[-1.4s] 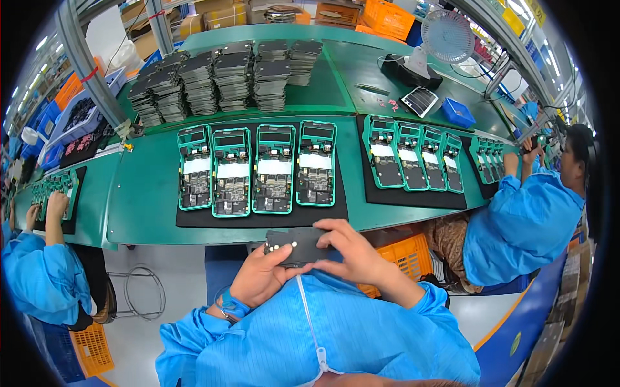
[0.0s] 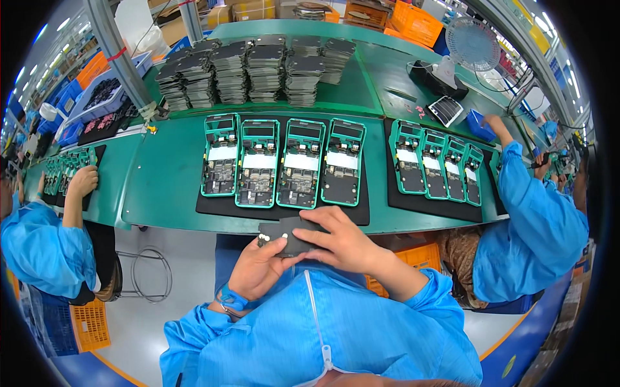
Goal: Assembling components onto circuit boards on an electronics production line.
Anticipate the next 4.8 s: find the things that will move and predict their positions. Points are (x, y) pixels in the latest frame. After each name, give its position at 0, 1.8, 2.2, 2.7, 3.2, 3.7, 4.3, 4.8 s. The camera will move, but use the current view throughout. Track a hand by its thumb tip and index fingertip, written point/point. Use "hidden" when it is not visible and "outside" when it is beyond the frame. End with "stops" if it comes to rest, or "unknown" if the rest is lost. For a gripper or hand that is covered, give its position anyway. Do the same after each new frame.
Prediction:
black mat with four green housings: (284, 169) (284, 169) (284, 169) (284, 169) (284, 169) (296, 166) (358, 166) (368, 163)
handful of black cover plates: (281, 238) (225, 240) (201, 237) (186, 239) (179, 183) (195, 180) (254, 166) (278, 182)
black cover plate: (302, 233) hidden (394, 182) stops
black cover plate: hidden (257, 193) (287, 190) (324, 186) (361, 182) stops
black cover plate: hidden hidden (228, 179) (222, 184) (324, 172) stops
left hand: (283, 240)/(292, 226) (221, 244)/(229, 227) (190, 236)/(207, 223) (175, 239)/(190, 222) (173, 181)/(183, 169) (188, 176)/(197, 167) (246, 158)/(256, 152) (273, 174)/(284, 172)
right hand: (309, 258)/(296, 234) (262, 224)/(251, 197) (237, 196)/(223, 174) (231, 219)/(223, 186) (307, 245)/(300, 226) (327, 225)/(325, 210) (376, 215)/(381, 207) (343, 235)/(355, 211)

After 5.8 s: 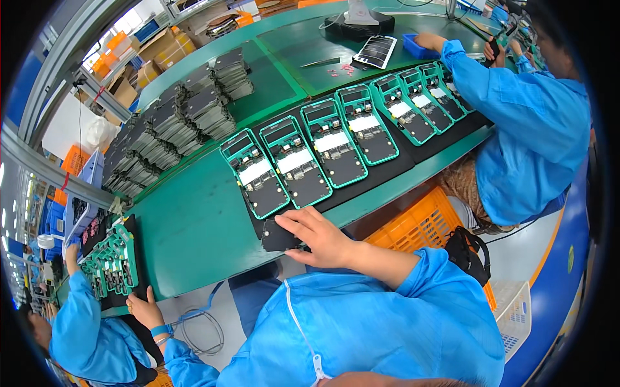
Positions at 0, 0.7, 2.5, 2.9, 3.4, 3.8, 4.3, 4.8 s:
black mat with four green housings: (116, 266) (137, 260) (190, 245) stops
handful of black cover plates: (280, 234) (282, 238) (226, 292) (227, 293) (221, 297) (212, 301) (214, 306) (210, 311)
black cover plate: hidden hidden hidden hidden (212, 298) (198, 271) stops
left hand: (145, 289)/(133, 295) (177, 279)/(170, 282) (212, 298)/(222, 278) (217, 301)/(223, 281) (211, 303)/(216, 286) (200, 308)/(208, 289) (205, 312)/(207, 296) (204, 312)/(207, 296)
right hand: (291, 254)/(278, 219) (292, 256)/(279, 222) (252, 249)/(232, 243) (252, 249)/(233, 242) (242, 297)/(219, 287) (225, 273)/(207, 262) (232, 282)/(212, 264) (227, 314)/(196, 304)

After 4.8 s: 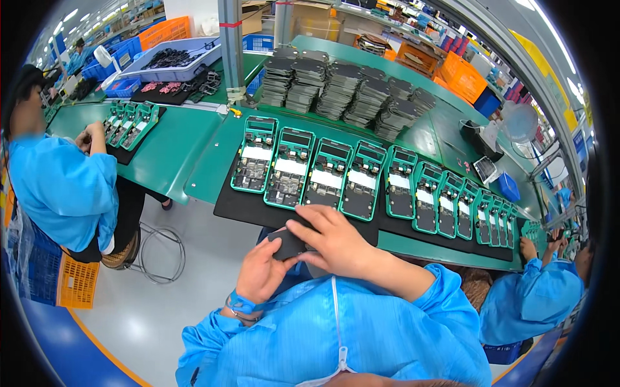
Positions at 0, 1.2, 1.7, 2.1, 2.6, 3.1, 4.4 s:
black cover plate: hidden hidden (402, 108) (402, 107) (329, 154) (255, 176) (403, 197)
left hand: (276, 240)/(288, 229) (259, 239)/(265, 229) (270, 234)/(276, 228) (277, 242)/(281, 236) (287, 235)/(299, 229) (269, 254)/(266, 241) (268, 224)/(265, 206)
right hand: (305, 256)/(293, 226) (308, 236)/(304, 211) (408, 123)/(410, 105) (403, 123)/(398, 101) (335, 171)/(327, 138) (258, 189)/(254, 173) (366, 251)/(367, 239)

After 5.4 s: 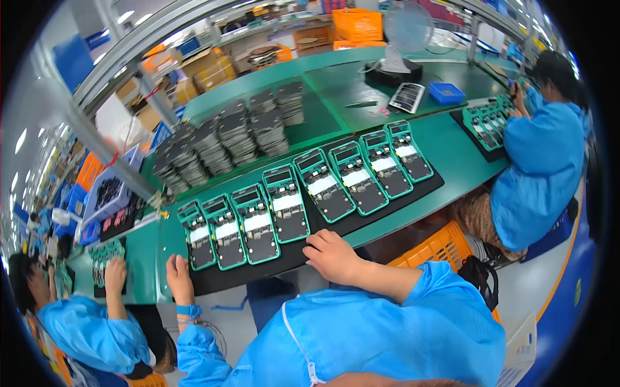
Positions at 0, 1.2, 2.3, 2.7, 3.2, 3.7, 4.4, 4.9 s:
black mat with four green housings: (244, 227) (442, 143) stops
black mat with four green housings: (107, 263) (107, 263) (107, 263) (161, 264) (163, 256) (205, 248) (224, 242) (220, 248)
handful of black cover plates: hidden hidden hidden hidden hidden hidden (263, 124) (269, 280)
left hand: (178, 259)/(176, 255) (245, 279)/(248, 272) (217, 287)/(193, 284) (196, 294)/(181, 299) (190, 297)/(187, 291) (264, 267)/(257, 261) (296, 264)/(287, 258) (241, 280)/(270, 264)
right hand: (311, 264)/(309, 254) (308, 283)/(299, 279) (300, 270)/(288, 265) (304, 267)/(295, 266) (306, 268)/(297, 264) (285, 172)/(281, 155) (269, 138)/(263, 114) (287, 292)/(259, 267)

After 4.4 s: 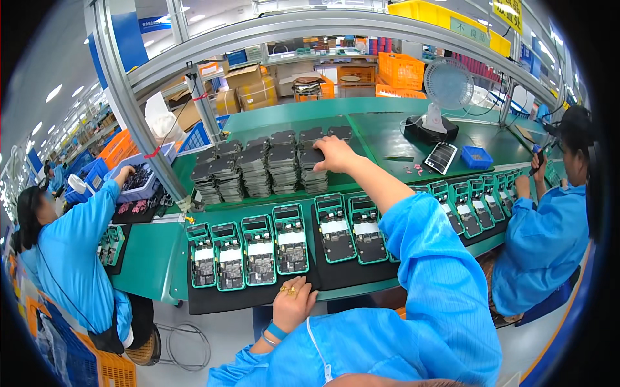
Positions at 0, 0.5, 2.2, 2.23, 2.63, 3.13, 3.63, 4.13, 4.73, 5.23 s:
handful of black cover plates: (313, 158) (289, 302) (257, 312) (258, 313) (255, 315) (235, 318) (233, 323) (210, 323) (218, 328) (208, 322)
black cover plate: hidden hidden hidden hidden hidden (243, 283) (234, 282) hidden hidden (231, 271)
black cover plate: hidden hidden hidden hidden hidden hidden hidden (204, 281) (206, 281) (205, 267)
left hand: (315, 293)/(308, 285) (261, 296)/(294, 288) (250, 312)/(261, 299) (249, 313)/(261, 300) (246, 316)/(258, 302) (226, 318)/(238, 304) (226, 325)/(235, 310) (202, 323)/(213, 309) (208, 330)/(217, 318) (200, 321)/(209, 311)
right hand: (316, 172)/(315, 148) (302, 317)/(283, 287) (278, 283)/(265, 268) (276, 281)/(264, 266) (281, 295)/(268, 274) (254, 295)/(240, 281) (250, 304)/(235, 286) (222, 287)/(209, 273) (224, 296)/(210, 277) (268, 334)/(252, 327)

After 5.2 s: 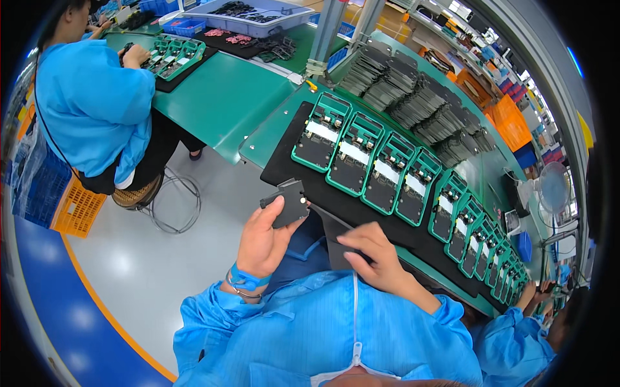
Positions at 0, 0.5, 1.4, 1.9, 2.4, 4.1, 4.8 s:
black mat with four green housings: (358, 164) (358, 164) (358, 164) (377, 161) (365, 154) (477, 246) (486, 245)
handful of black cover plates: (286, 204) (289, 189) (266, 184) (248, 158) (246, 127) (434, 235) (403, 229)
left hand: (278, 198)/(295, 192) (279, 183)/(295, 178) (256, 177)/(266, 172) (240, 151)/(249, 148) (244, 112)/(254, 122) (438, 231)/(438, 232) (406, 221)/(410, 225)
right hand: (347, 258)/(342, 241) (386, 255)/(371, 253) (381, 240)/(364, 240) (374, 256)/(383, 241) (356, 239)/(371, 216) (471, 283)/(474, 284) (418, 261)/(425, 256)

